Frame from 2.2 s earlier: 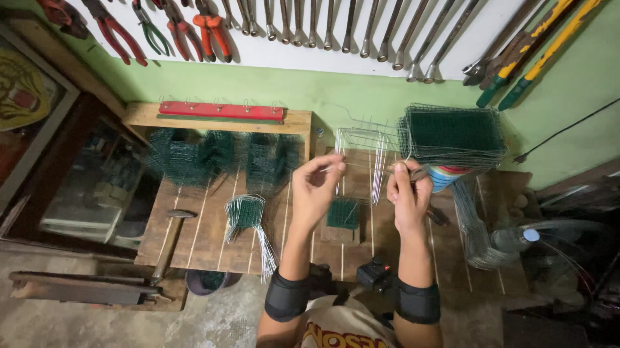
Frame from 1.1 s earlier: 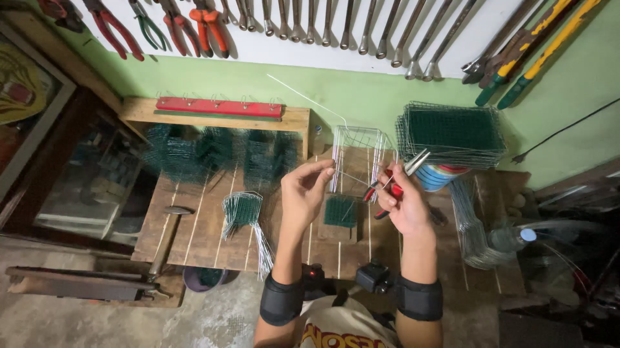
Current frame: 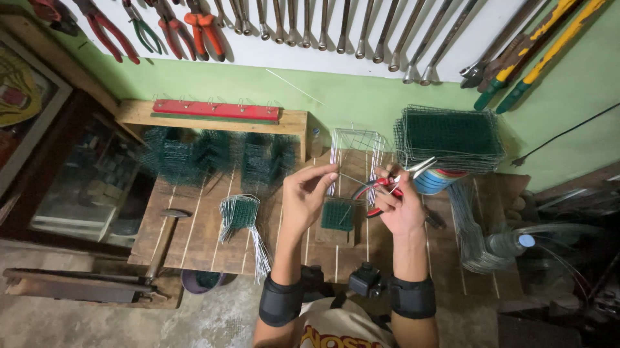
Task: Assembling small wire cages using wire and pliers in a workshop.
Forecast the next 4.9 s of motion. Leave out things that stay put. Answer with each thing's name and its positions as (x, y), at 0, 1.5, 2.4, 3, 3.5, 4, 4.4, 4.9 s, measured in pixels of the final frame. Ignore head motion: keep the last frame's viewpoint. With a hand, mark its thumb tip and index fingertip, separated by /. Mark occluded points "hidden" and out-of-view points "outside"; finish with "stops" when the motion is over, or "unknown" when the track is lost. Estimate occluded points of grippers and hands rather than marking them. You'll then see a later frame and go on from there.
red-handled needle-nose pliers: (393, 181) (373, 189) (386, 183) (382, 187) (387, 189) (366, 181) (364, 178) (353, 179)
long bent silver wire: (343, 155) (345, 190) (367, 196) (365, 196) (365, 198) (346, 188) (342, 186) (327, 186)
left hand: (334, 176)/(335, 167) (326, 165)/(306, 141) (345, 174)/(332, 161) (339, 173)/(325, 172) (338, 178)/(326, 172) (299, 178)/(324, 152) (291, 184)/(317, 154) (268, 191)/(302, 151)
right hand: (409, 175)/(390, 170) (363, 194)/(359, 175) (379, 169)/(373, 167) (367, 174)/(377, 174) (374, 175)/(386, 176) (352, 175)/(359, 179) (354, 171)/(354, 178) (339, 173)/(343, 182)

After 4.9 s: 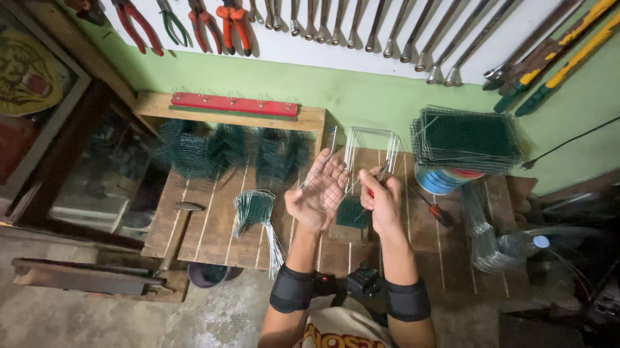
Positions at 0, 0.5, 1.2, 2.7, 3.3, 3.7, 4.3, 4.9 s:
red-handled needle-nose pliers: (378, 180) (366, 176) (376, 175) (396, 181) (391, 186) (387, 189) (358, 194) (357, 191)
long bent silver wire: (353, 187) (335, 195) (337, 186) (366, 160) (354, 160) (335, 147) (327, 141) (331, 146)
left hand: (295, 190)/(329, 149) (298, 185)/(310, 155) (300, 161)/(309, 145) (339, 171)/(341, 158) (325, 181)/(327, 171) (335, 190)/(340, 175) (333, 185)/(335, 167) (342, 185)/(341, 167)
right hand: (364, 173)/(367, 183) (353, 169)/(356, 178) (365, 165)/(365, 172) (380, 172)/(379, 177) (373, 177)/(374, 183) (370, 179)/(369, 182) (357, 192)/(351, 198) (358, 191)/(352, 204)

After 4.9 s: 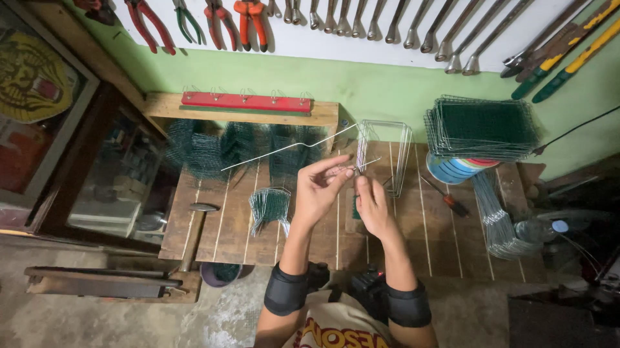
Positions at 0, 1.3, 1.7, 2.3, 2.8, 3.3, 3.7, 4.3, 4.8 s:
red-handled needle-nose pliers: (361, 179) (376, 171) (374, 173) (373, 173) (376, 170) (371, 172) (367, 183) (382, 176) (381, 177)
long bent silver wire: (335, 135) (348, 134) (347, 134) (348, 136) (357, 141) (349, 137) (342, 151) (364, 148) (363, 149)
left hand: (349, 173)/(347, 156) (350, 180)/(351, 155) (352, 180)/(353, 155) (353, 183)/(355, 159) (357, 186)/(362, 160) (359, 184)/(358, 156) (353, 176)/(355, 160) (356, 189)/(361, 161) (357, 190)/(360, 160)
right hand: (363, 179)/(357, 192) (359, 183)/(369, 165) (365, 185)/(369, 172) (360, 189)/(364, 173) (364, 187)/(368, 165) (364, 185)/(368, 165) (363, 178)/(355, 178) (370, 199)/(371, 169) (369, 197)/(375, 175)

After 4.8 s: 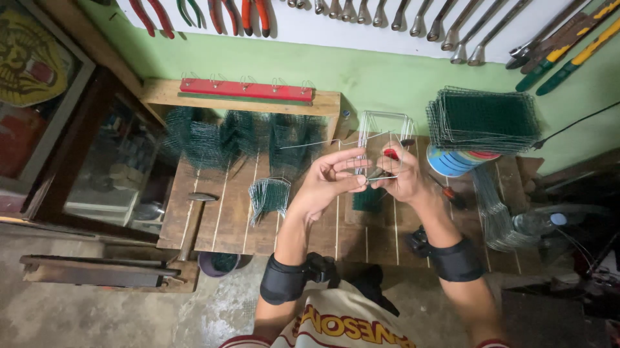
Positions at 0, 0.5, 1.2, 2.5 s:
red-handled needle-nose pliers: (384, 167) (389, 168) (395, 171) (406, 171)
long bent silver wire: (366, 138) (365, 130) (371, 136) (346, 126)
left hand: (361, 180)/(363, 150) (367, 179)/(366, 151) (372, 181)/(374, 155) (353, 170)/(354, 143)
right hand: (371, 188)/(378, 165) (371, 182)/(383, 163) (378, 187)/(389, 162) (401, 161)/(390, 163)

